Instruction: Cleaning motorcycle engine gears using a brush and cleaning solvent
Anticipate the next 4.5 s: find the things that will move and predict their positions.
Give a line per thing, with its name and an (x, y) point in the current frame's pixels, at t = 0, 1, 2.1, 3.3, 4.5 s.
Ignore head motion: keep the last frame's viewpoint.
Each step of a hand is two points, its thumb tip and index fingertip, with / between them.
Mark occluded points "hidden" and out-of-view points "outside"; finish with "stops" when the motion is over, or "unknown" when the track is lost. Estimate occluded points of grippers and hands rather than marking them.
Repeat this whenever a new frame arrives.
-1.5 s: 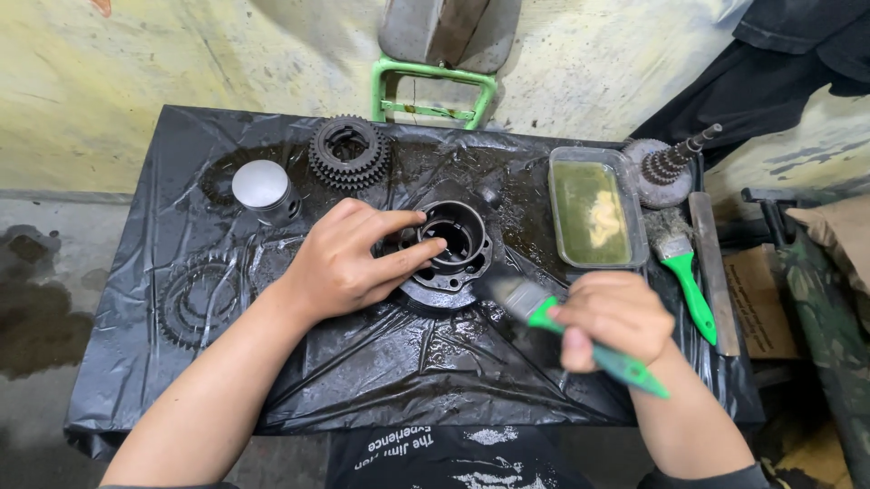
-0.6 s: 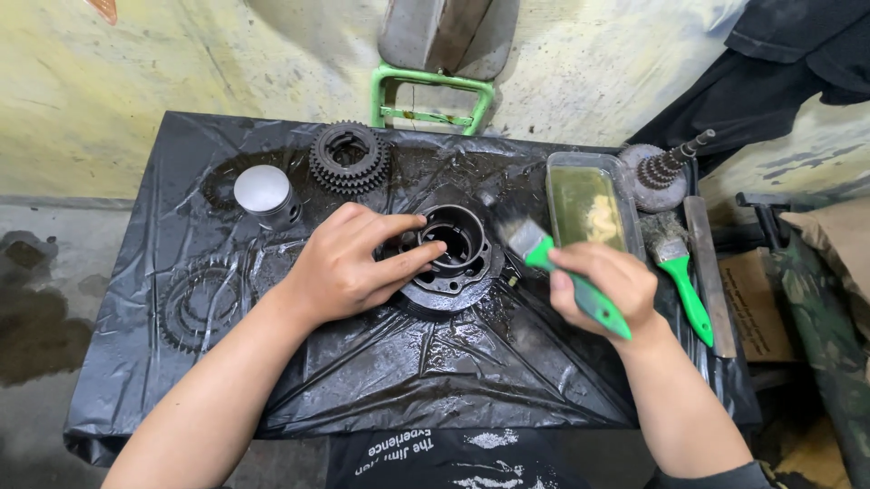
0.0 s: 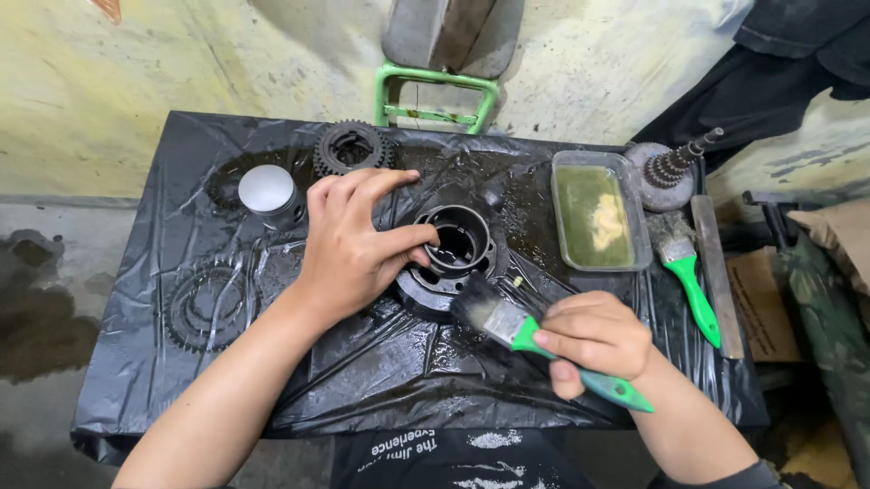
green-handled paintbrush: (546, 346) (568, 310) (553, 329) (557, 321) (575, 322)
left hand: (439, 261)/(441, 233) (447, 272)/(439, 257) (432, 265)/(437, 246) stops
right hand: (547, 356)/(535, 343) (555, 316)/(563, 314) (556, 337)/(536, 325) (554, 319)/(546, 317) (577, 330)/(567, 319)

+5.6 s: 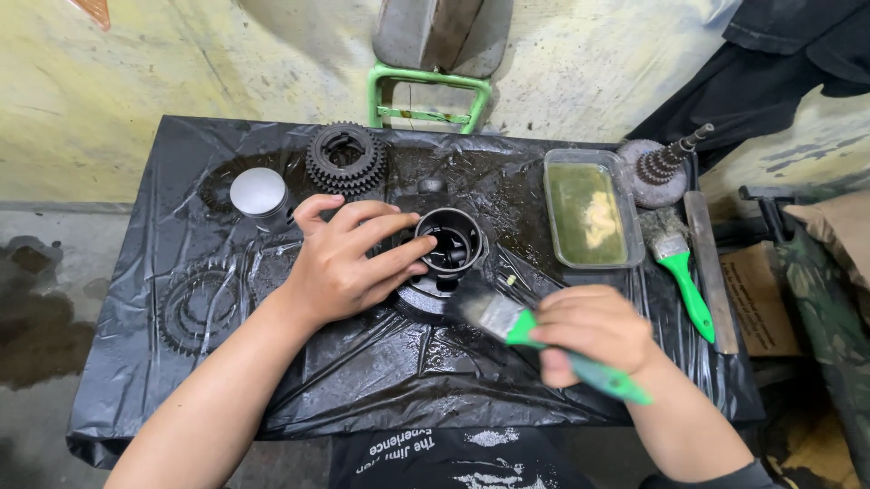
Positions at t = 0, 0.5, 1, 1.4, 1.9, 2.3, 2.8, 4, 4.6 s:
green-handled paintbrush: (544, 340) (520, 354) (534, 332) (560, 322) (575, 294) (550, 352) (551, 342) (557, 317) (551, 327)
right hand: (535, 348)/(534, 338) (511, 377)/(509, 355) (528, 349)/(522, 330) (560, 330)/(552, 324) (576, 292)/(569, 293) (550, 369)/(538, 350) (549, 364)/(538, 338) (553, 323)/(541, 312) (553, 338)/(534, 323)

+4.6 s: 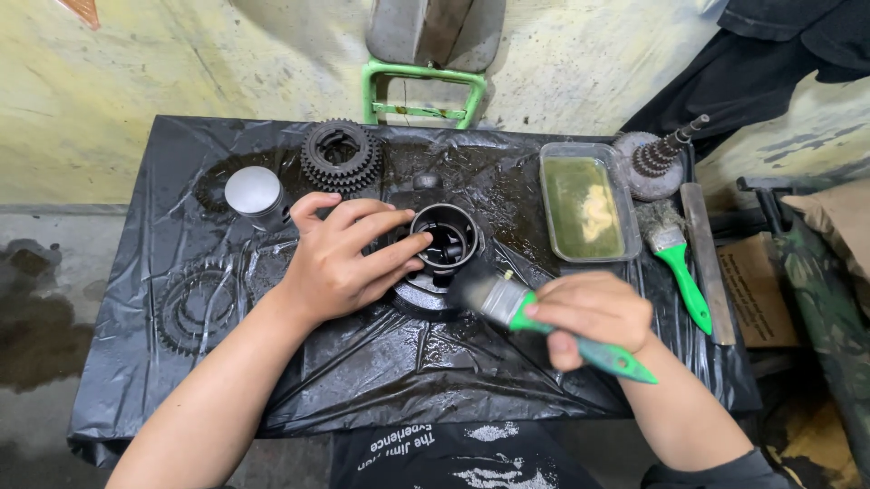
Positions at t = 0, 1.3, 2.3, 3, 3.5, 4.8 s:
green-handled paintbrush: (546, 323) (538, 339) (544, 336) (550, 327) (560, 338) (548, 321)
right hand: (548, 334)/(529, 320) (535, 346)/(520, 338) (544, 345)/(527, 336) (547, 337)/(532, 328) (559, 342)/(540, 333) (545, 328)/(534, 321)

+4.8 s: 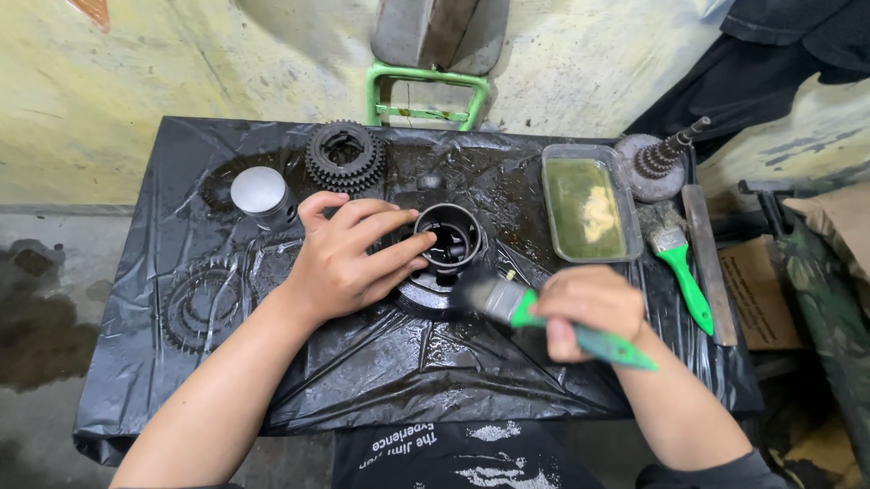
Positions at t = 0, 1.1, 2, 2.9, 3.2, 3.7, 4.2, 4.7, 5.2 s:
green-handled paintbrush: (551, 319) (542, 327) (568, 282) (564, 304) (554, 306) (565, 308) (541, 354) (557, 342) (535, 256)
right hand: (548, 326)/(537, 320) (538, 332)/(524, 324) (557, 288)/(569, 271) (552, 328)/(548, 300) (544, 332)/(532, 304) (567, 315)/(545, 304) (538, 366)/(515, 355) (553, 350)/(529, 343) (528, 274)/(525, 252)

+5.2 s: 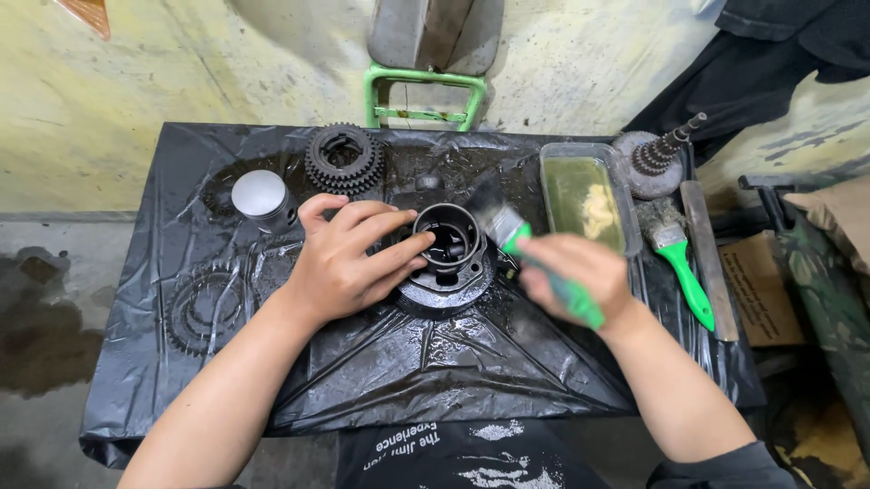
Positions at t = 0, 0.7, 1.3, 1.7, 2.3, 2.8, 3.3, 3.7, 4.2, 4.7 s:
green-handled paintbrush: (533, 254) (533, 333) (510, 341) (529, 323) (525, 330) (535, 326) (558, 297) (537, 327) (533, 351) (536, 334)
right hand: (526, 273)/(523, 250) (520, 356)/(510, 338) (506, 352)/(488, 337) (529, 335)/(507, 319) (523, 343)/(503, 327) (537, 338)/(514, 321) (558, 304)/(538, 288) (533, 334)/(513, 322) (532, 358)/(507, 345) (544, 349)/(516, 330)

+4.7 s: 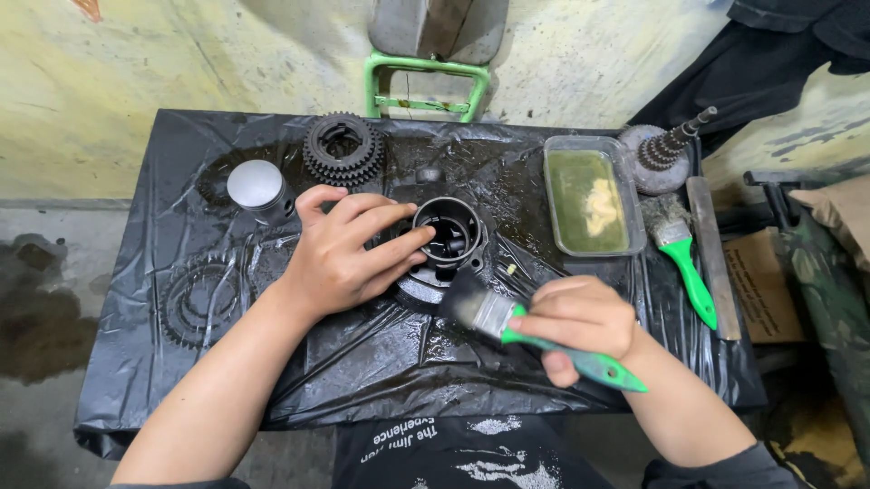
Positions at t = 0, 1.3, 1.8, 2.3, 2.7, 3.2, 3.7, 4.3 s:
green-handled paintbrush: (537, 334) (571, 289) (573, 292) (574, 302) (566, 305) (557, 310) (556, 294) (563, 290)
black metal engine cylinder block: (440, 254) (440, 258) (438, 258) (439, 252) (436, 252) (440, 245) (434, 238) (435, 240)
left hand: (423, 251)/(427, 238) (429, 260)/(427, 211) (429, 259)/(425, 230) (442, 260)/(426, 240) (429, 259)/(434, 220) (439, 251)/(429, 229) (438, 259)/(430, 220) (430, 243)/(431, 228)
right hand: (545, 350)/(516, 329) (573, 295)/(554, 283) (576, 300)/(556, 290) (578, 311)/(557, 294) (571, 313)/(547, 301) (557, 315)/(537, 307) (558, 300)/(541, 293) (570, 294)/(543, 282)

